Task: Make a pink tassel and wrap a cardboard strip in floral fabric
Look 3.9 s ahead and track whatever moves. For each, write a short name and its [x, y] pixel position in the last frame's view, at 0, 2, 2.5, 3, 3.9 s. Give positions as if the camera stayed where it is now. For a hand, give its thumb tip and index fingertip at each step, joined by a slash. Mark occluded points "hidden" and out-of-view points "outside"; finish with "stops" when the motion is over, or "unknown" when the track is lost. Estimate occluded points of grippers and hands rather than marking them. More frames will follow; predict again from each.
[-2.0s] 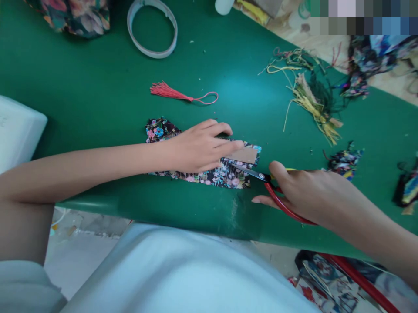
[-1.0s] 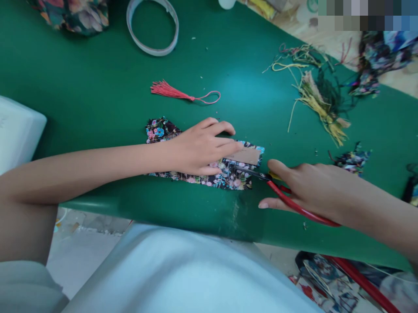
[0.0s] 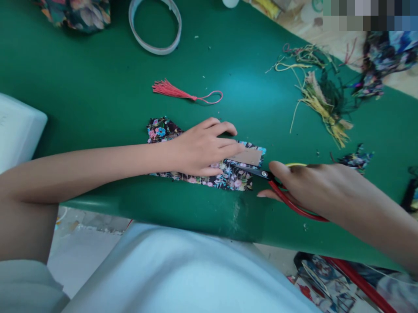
red and yellow handled scissors: [273, 178] hidden [268, 176] [268, 176] [264, 174]

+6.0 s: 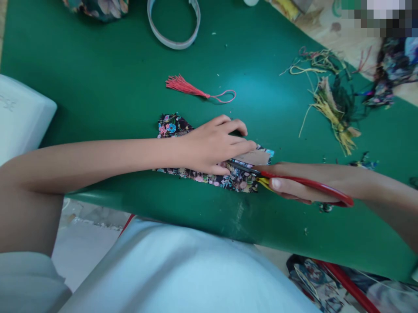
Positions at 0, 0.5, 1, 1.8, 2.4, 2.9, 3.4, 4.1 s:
red and yellow handled scissors: [266, 176] [263, 176] [261, 177] [280, 170] [291, 166] [278, 159] [299, 155] [278, 165]
larger floral fabric piece: [181, 143] [181, 143] [181, 143] [180, 143] [181, 145] [182, 144] [184, 142] [189, 149]
left hand: [228, 166]/[251, 149] [228, 166]/[251, 149] [228, 168]/[251, 148] [229, 168]/[247, 150] [227, 170]/[248, 157] [229, 176]/[247, 162] [228, 184]/[250, 161] [211, 177]/[222, 158]

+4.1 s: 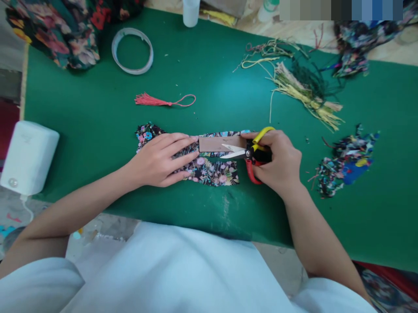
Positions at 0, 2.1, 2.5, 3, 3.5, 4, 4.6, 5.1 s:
red and yellow handled scissors: [251, 153] hidden [236, 183] [219, 198] [239, 176] [212, 194] [206, 185] [206, 185]
left hand: [188, 174]/[196, 155] [184, 174]/[195, 163] [183, 167]/[186, 169] [187, 174]/[199, 169] [181, 167]/[187, 172] [178, 169]/[186, 171] [175, 170]/[187, 172] [176, 172]/[188, 173]

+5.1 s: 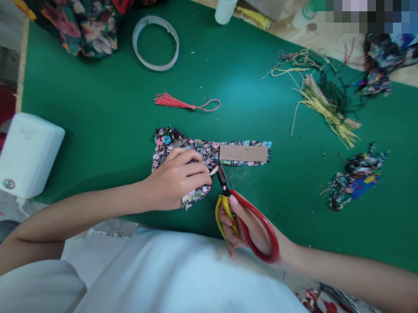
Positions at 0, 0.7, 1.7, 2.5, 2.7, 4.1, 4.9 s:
red and yellow handled scissors: [229, 197] [228, 194] [226, 195] [228, 193] [227, 191] [224, 186] [224, 182]
left hand: [194, 181]/[208, 183] [194, 180]/[208, 183] [193, 181]/[208, 184] [198, 186]/[207, 187] [199, 187]/[207, 189] stops
right hand: [227, 193]/[227, 216] [227, 192]/[227, 213] [228, 193]/[224, 215] [229, 188]/[225, 217] [229, 186]/[223, 216] [223, 183]/[220, 206] [225, 174]/[223, 210]

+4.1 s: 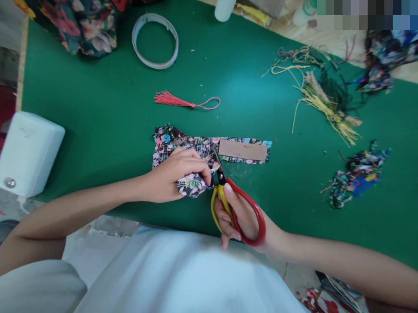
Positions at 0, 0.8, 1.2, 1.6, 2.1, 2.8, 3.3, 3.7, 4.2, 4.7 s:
red and yellow handled scissors: [224, 184] [224, 180] [223, 180] [225, 177] [224, 175] [225, 171] [223, 171] [292, 146] [289, 133] [300, 127]
larger floral fabric piece: [181, 152] [180, 152] [181, 151] [181, 152] [181, 152] [181, 152] [172, 147] [151, 123] [149, 120] [144, 121]
left hand: [200, 185]/[206, 187] [201, 185]/[206, 187] [203, 185]/[206, 188] [204, 185]/[205, 188] [203, 186]/[206, 188] [202, 185]/[205, 188] [186, 168]/[192, 172] [158, 134]/[159, 131] [177, 137]/[180, 126] [241, 154]/[233, 143]
right hand: [223, 181]/[221, 204] [225, 172]/[223, 208] [222, 174]/[221, 203] [225, 166]/[227, 208] [222, 166]/[222, 197] [223, 159]/[225, 200] [219, 169]/[225, 191] [261, 165]/[278, 161] [298, 143]/[296, 129] [311, 141]/[311, 122]

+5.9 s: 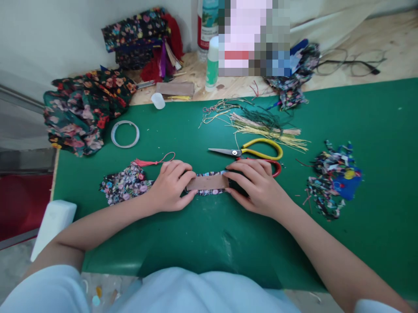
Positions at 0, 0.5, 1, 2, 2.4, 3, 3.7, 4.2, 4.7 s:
green and white glue stick: [212, 64] [212, 64] [212, 64] [212, 64] [212, 64] [216, 61] [237, 116] [258, 172] [243, 182]
left hand: [195, 188]/[194, 178] [192, 181]/[193, 177] [190, 172]/[188, 175] [185, 173]/[189, 173] [197, 185]/[199, 179] stops
right hand: [227, 186]/[223, 176] [227, 186]/[223, 172] [229, 173]/[228, 172] [230, 179]/[230, 174] [224, 183]/[226, 178] [202, 68]/[219, 59] unknown

